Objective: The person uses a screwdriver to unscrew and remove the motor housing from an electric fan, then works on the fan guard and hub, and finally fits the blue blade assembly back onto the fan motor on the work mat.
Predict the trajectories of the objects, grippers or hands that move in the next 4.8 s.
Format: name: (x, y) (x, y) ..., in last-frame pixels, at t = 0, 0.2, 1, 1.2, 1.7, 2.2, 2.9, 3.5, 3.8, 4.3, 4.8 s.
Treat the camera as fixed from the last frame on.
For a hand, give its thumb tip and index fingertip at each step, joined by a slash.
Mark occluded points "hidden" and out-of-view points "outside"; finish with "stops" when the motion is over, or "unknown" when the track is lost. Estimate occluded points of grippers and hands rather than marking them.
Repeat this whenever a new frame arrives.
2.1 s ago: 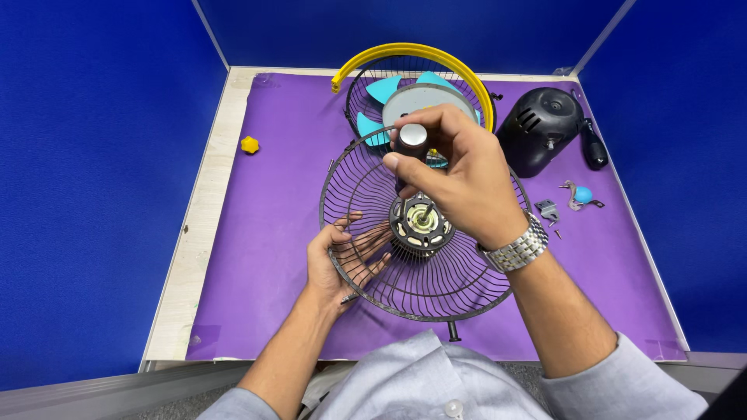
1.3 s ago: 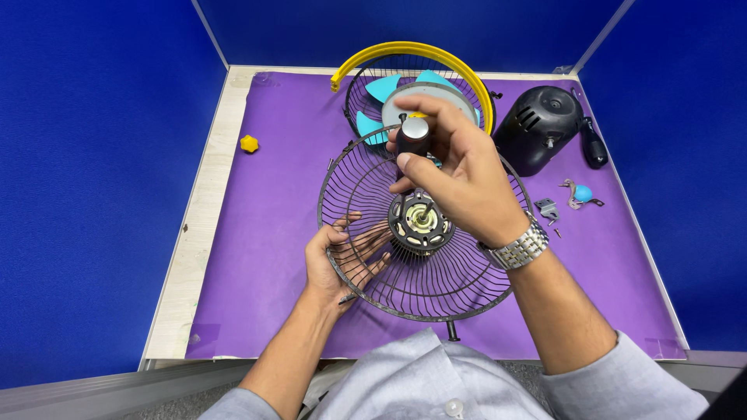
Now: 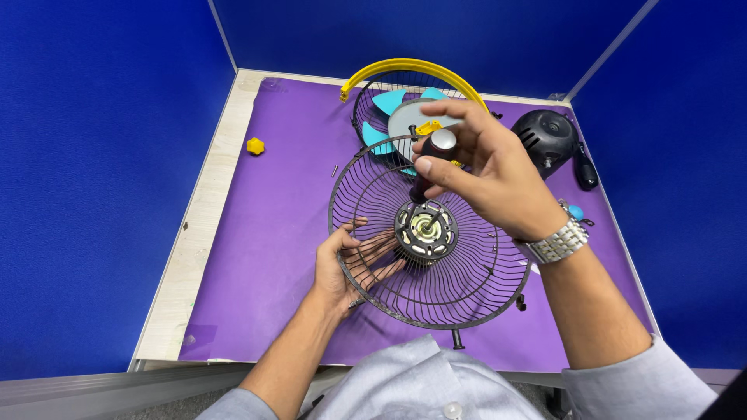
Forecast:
black wire fan guard with motor: (426, 231) (426, 231) (421, 228) (421, 228) (416, 230) (417, 234) (398, 231) stops
red and black screwdriver: (428, 171) (438, 174) (595, 234) (566, 252) (538, 246) stops
left hand: (355, 238)/(368, 220) (355, 238)/(367, 220) (346, 233)/(359, 219) (330, 211)/(356, 220) (316, 223)/(363, 222) (333, 213)/(381, 221) (318, 225)/(365, 225) (267, 214)/(272, 211) (400, 241)/(392, 207) (401, 232)/(396, 208) (412, 245)/(399, 211)
right hand: (426, 168)/(432, 134) (426, 160)/(445, 136) (655, 250)/(645, 242) (605, 272)/(593, 262) (526, 278)/(539, 257) (433, 287)/(439, 257) (415, 281)/(416, 267) (425, 278)/(423, 249) (462, 290)/(441, 255) (466, 271)/(453, 243) (465, 278)/(455, 245)

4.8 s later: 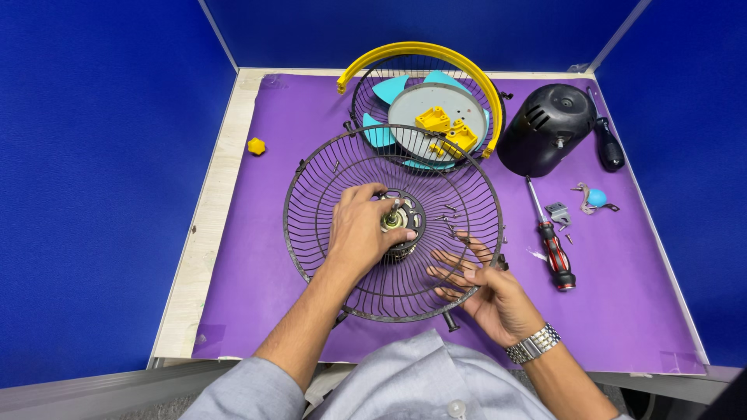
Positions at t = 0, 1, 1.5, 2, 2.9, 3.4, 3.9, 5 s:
small silver screw: hidden (505, 238) (508, 229) (517, 187) (414, 209) (410, 207) (410, 208) (414, 216)
right hand: (469, 271)/(459, 236) (514, 245)/(523, 233) (513, 228)/(511, 225) (529, 191)/(510, 193) (418, 205)/(418, 210) (413, 207)/(417, 211) (416, 210)/(422, 207) (418, 214)/(426, 201)

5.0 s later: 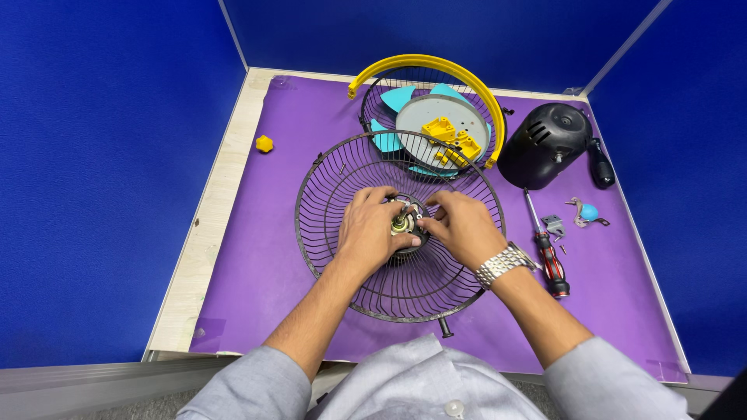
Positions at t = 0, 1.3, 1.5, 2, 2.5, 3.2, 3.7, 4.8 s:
red and black screwdriver: (545, 245) (556, 190) (498, 167) (460, 167) (451, 156) (452, 160) (440, 160) (440, 157)
right hand: (424, 219)/(432, 207) (541, 201)/(533, 169) (482, 181)/(476, 167) (447, 180)/(444, 170) (432, 174)/(446, 126) (434, 159)/(459, 127) (439, 162)/(440, 129) (434, 166)/(435, 126)

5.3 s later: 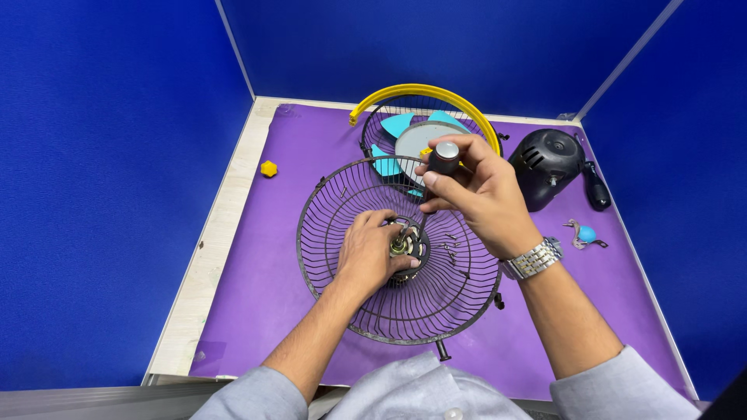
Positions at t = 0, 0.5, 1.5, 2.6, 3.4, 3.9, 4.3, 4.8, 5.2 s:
left hand: (414, 268)/(403, 231) (414, 268)/(402, 231) (415, 269)/(403, 232) (402, 253)/(402, 231) (406, 248)/(401, 234) stops
right hand: (431, 177)/(433, 144) (442, 162)/(454, 145) (430, 173)/(445, 150) (430, 184)/(430, 146) (435, 178)/(444, 150) (436, 185)/(447, 155) (438, 187)/(446, 153) (421, 195)/(428, 175) (420, 190)/(434, 165)

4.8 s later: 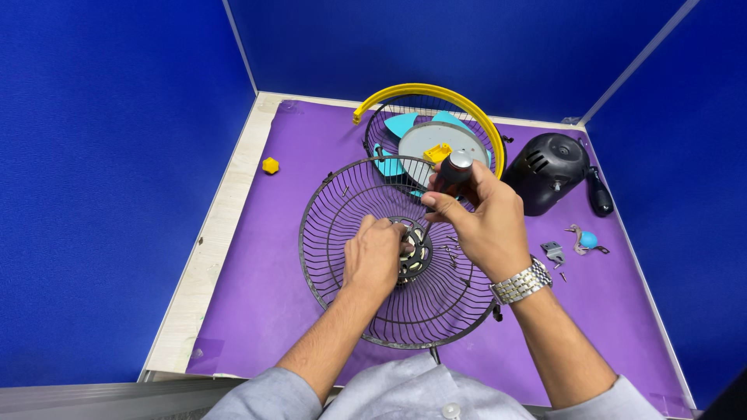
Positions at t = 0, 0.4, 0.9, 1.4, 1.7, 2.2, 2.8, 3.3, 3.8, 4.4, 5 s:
red and black screwdriver: (445, 189) (448, 187) (444, 183) (445, 185) (445, 186) (456, 179) (419, 198) (415, 198) (400, 203) (413, 203) (437, 202)
left hand: (409, 247)/(403, 236) (409, 246)/(404, 232) (407, 244)/(402, 230) (407, 245)/(399, 234) (406, 244)/(401, 233) (333, 230)/(304, 198) (322, 250)/(345, 245) (321, 250)/(348, 242) (322, 256)/(350, 242) (330, 257)/(358, 243) (322, 243)/(347, 230)
right hand: (428, 196)/(435, 176) (427, 191)/(441, 166) (438, 186)/(439, 150) (434, 181)/(447, 146) (431, 183)/(456, 155) (461, 165)/(480, 132) (418, 188)/(432, 156) (416, 188)/(432, 160) (381, 198)/(406, 168) (406, 214)/(410, 163) (426, 209)/(454, 168)

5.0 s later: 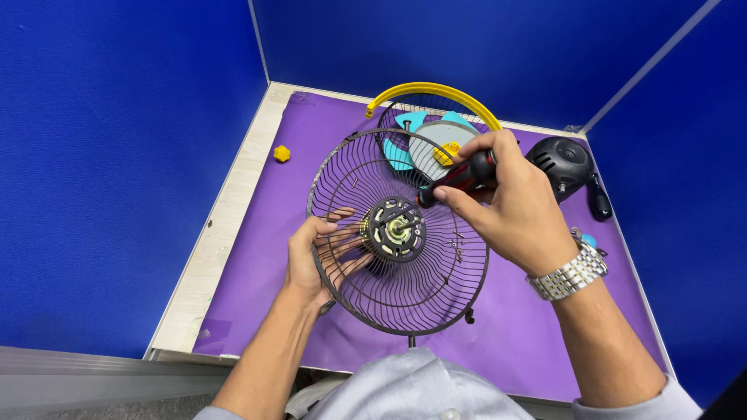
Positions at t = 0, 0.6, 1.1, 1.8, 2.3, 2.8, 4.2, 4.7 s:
black wire fan guard with motor: (397, 231) (388, 224) (387, 221) (391, 227) (392, 222) (393, 218) (427, 222) (419, 222)
red and black screwdriver: (449, 186) (441, 212) (440, 227) (444, 239) (440, 242) (442, 239) (489, 233) (478, 224)
left hand: (328, 224)/(351, 214) (331, 227)/(347, 208) (333, 228)/(346, 206) (338, 234)/(352, 209) (338, 228)/(354, 203) (338, 227)/(355, 200) (357, 234)/(375, 204) (355, 232)/(372, 205)
right hand: (438, 192)/(468, 153) (453, 209)/(478, 212) (455, 231)/(472, 233) (453, 258)/(472, 239) (439, 260)/(455, 249) (449, 244)/(459, 257) (491, 241)/(509, 214) (483, 237)/(500, 215)

